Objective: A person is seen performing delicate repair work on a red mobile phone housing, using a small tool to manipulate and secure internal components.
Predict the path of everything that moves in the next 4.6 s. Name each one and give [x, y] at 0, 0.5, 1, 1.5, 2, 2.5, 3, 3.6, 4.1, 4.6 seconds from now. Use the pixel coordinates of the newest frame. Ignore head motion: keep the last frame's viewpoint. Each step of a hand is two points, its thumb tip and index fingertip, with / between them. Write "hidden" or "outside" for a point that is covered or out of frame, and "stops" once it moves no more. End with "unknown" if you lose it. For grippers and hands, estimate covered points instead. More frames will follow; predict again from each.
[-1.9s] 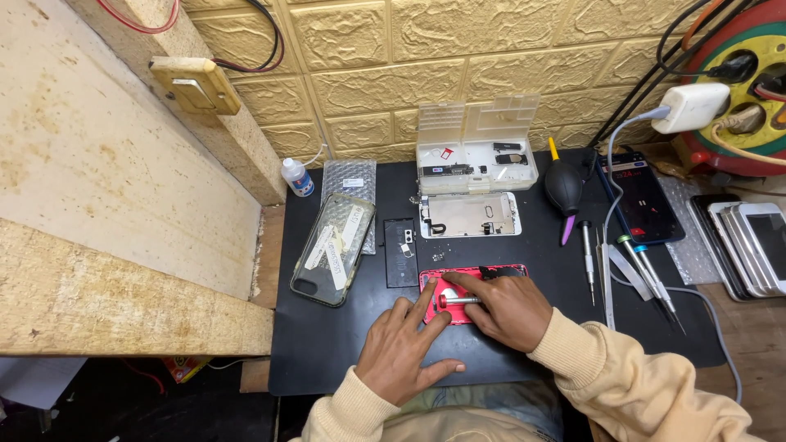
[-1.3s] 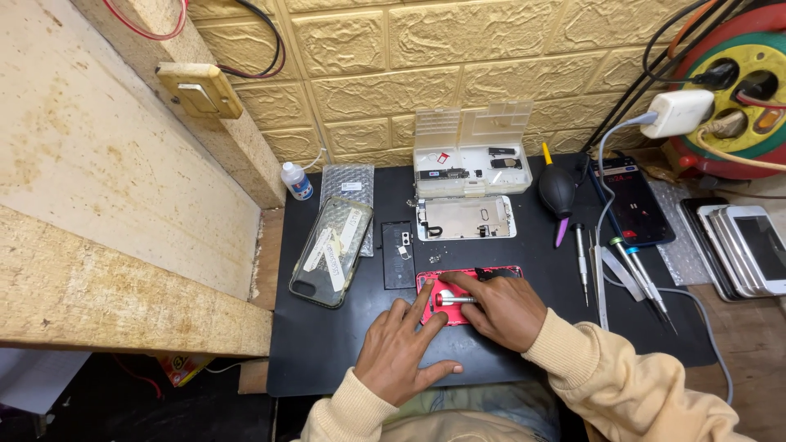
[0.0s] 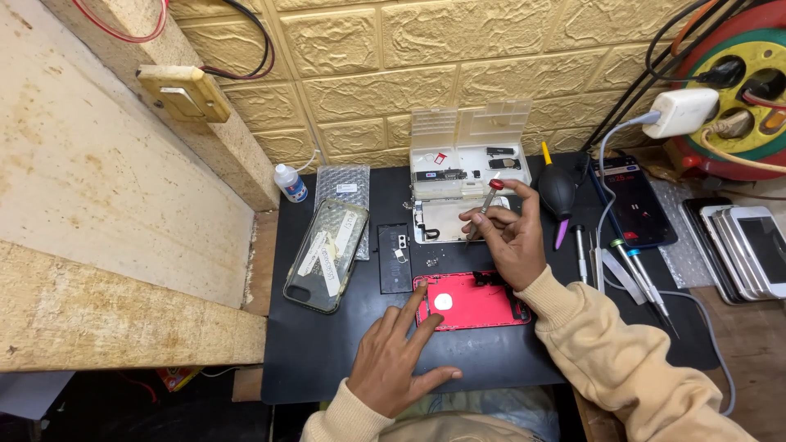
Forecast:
left hand: [464, 373]/[439, 320] [434, 279]/[434, 273] [438, 273]/[431, 277] [439, 273]/[430, 278] [440, 273]/[430, 278] [440, 274]/[429, 273] [439, 275]/[419, 278] stops
right hand: [476, 216]/[497, 189] [481, 218]/[505, 176] [475, 222]/[498, 179] [475, 222]/[497, 181] [476, 224]/[498, 186] [481, 221]/[505, 186] [482, 221]/[507, 187] [480, 223]/[506, 190] [482, 221]/[510, 188] [491, 216]/[520, 177]

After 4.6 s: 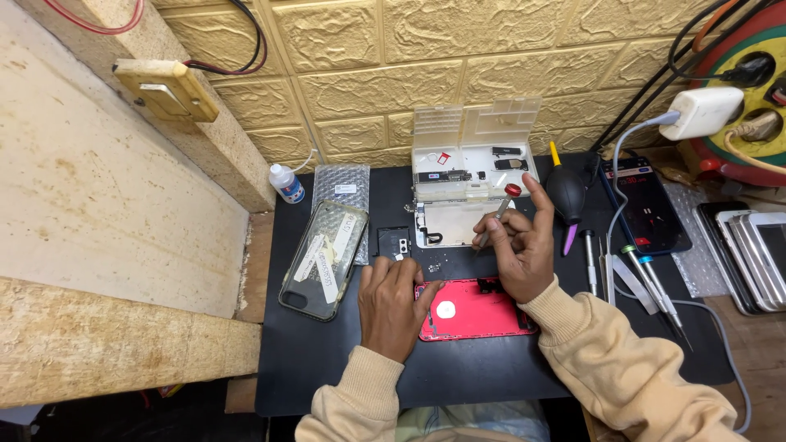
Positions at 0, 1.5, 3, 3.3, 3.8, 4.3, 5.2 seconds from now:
red-capped precision screwdriver: [496, 217] [450, 259] [459, 267] [462, 265] [441, 294] [438, 296] [454, 277]
left hand: [440, 284]/[420, 287] [409, 265]/[400, 273] [421, 276]/[424, 284] [419, 278]/[424, 283] [399, 328]/[406, 327] [404, 330]/[409, 329] [434, 332]/[431, 303]
right hand: [495, 221]/[527, 180] [443, 270]/[437, 261] [439, 279]/[434, 268] [443, 281]/[438, 269] [436, 307]/[428, 297] [433, 309]/[428, 298] [446, 289]/[436, 279]

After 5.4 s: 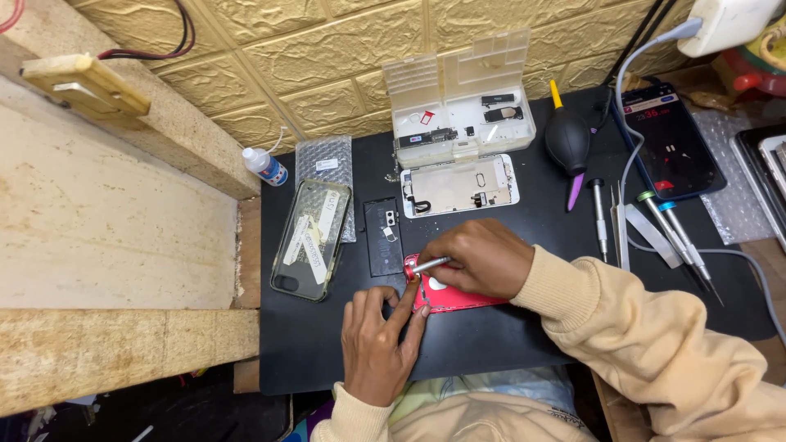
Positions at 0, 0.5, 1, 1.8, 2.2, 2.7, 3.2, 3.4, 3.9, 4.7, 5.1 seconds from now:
red-capped precision screwdriver: [436, 263] [439, 253] [426, 270] [424, 274] [427, 273] [426, 275] [425, 280] [422, 286] [429, 274] [429, 231] [437, 228]
left hand: [425, 306]/[418, 279] [430, 304]/[422, 272] [434, 304]/[425, 276] [429, 301]/[425, 284] [428, 302]/[425, 287] [425, 304]/[422, 288] [424, 303]/[422, 291] [425, 304]/[420, 297] [431, 300]/[422, 287] [439, 303]/[422, 275] [440, 306]/[424, 275]
right hand: [436, 270]/[421, 267] [445, 258]/[429, 258] [429, 273]/[428, 276] [433, 273]/[430, 275] [420, 279]/[440, 276] [430, 280]/[425, 278] [430, 280]/[422, 282] [430, 282]/[435, 280] [440, 273]/[416, 282] [435, 236]/[416, 242] [428, 233]/[429, 229]

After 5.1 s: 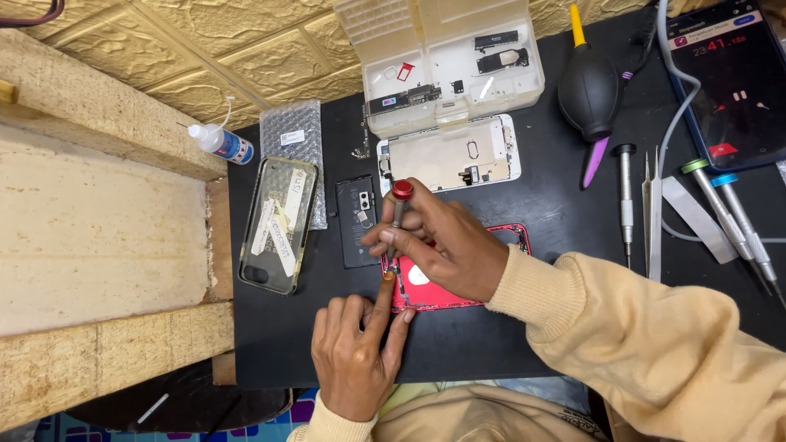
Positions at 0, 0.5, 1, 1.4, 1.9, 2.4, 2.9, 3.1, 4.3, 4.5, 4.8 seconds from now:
red-capped precision screwdriver: [397, 223] [397, 222] [397, 220] [404, 205] [437, 161] [413, 169] [405, 177] [408, 174] [408, 172] [415, 167] [415, 170]
right hand: [384, 231]/[387, 225] [385, 231]/[388, 225] [385, 230]/[389, 223] [391, 215]/[397, 209] [426, 172]/[447, 110] [411, 174]/[431, 146] [408, 178]/[421, 158] [408, 177]/[423, 153] [414, 171]/[429, 144] [422, 162]/[438, 131] [415, 171]/[427, 140]

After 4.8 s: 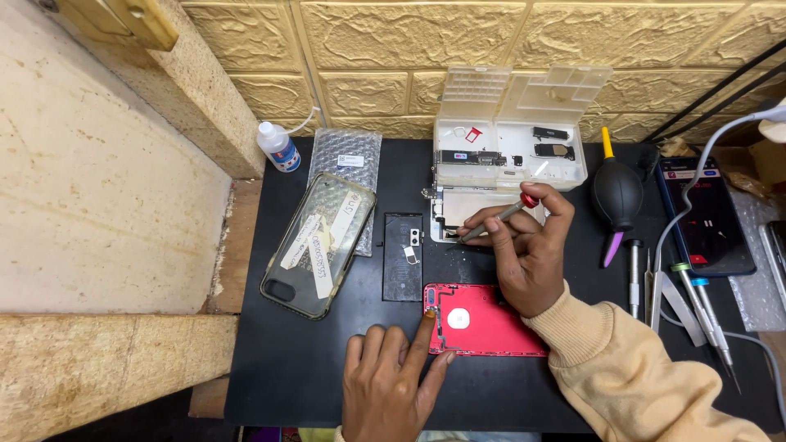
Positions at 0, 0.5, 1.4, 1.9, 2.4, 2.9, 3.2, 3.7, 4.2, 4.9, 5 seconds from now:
red-capped precision screwdriver: [496, 221] [493, 222] [489, 221] [495, 219] [509, 282] [514, 300] [511, 304] [505, 307] stops
left hand: [453, 352]/[430, 316] [453, 352]/[430, 314] [453, 354]/[431, 317] [454, 354]/[431, 317] [457, 353]/[432, 314] [460, 348]/[444, 306] stops
right hand: [494, 221]/[518, 198] [492, 224]/[516, 199] [493, 221]/[512, 189] [496, 218]/[518, 188] [516, 283]/[544, 272] [506, 307]/[524, 309] [503, 308]/[516, 313] [500, 311]/[508, 316] [499, 310]/[507, 315] [497, 312]/[501, 309] [494, 316]/[493, 300]

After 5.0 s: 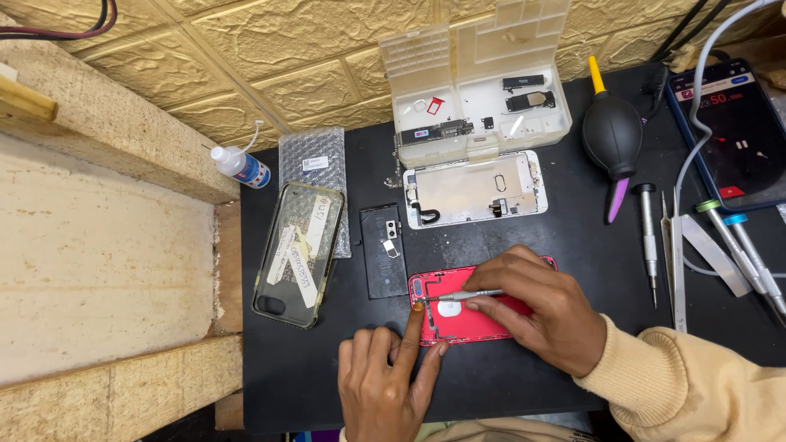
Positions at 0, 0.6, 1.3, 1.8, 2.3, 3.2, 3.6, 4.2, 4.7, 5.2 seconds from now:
red-capped precision screwdriver: [481, 293] [479, 294] [473, 294] [472, 294] [472, 295] [475, 296] [479, 296] [514, 241] [502, 251] [489, 260]
right hand: [470, 305]/[466, 288] [473, 300]/[461, 286] [466, 299]/[465, 287] [461, 300]/[466, 289] [458, 301]/[469, 290] [457, 303]/[466, 292] [462, 303]/[473, 292] [519, 248]/[521, 235] [502, 259]/[505, 247] [493, 269]/[494, 255]

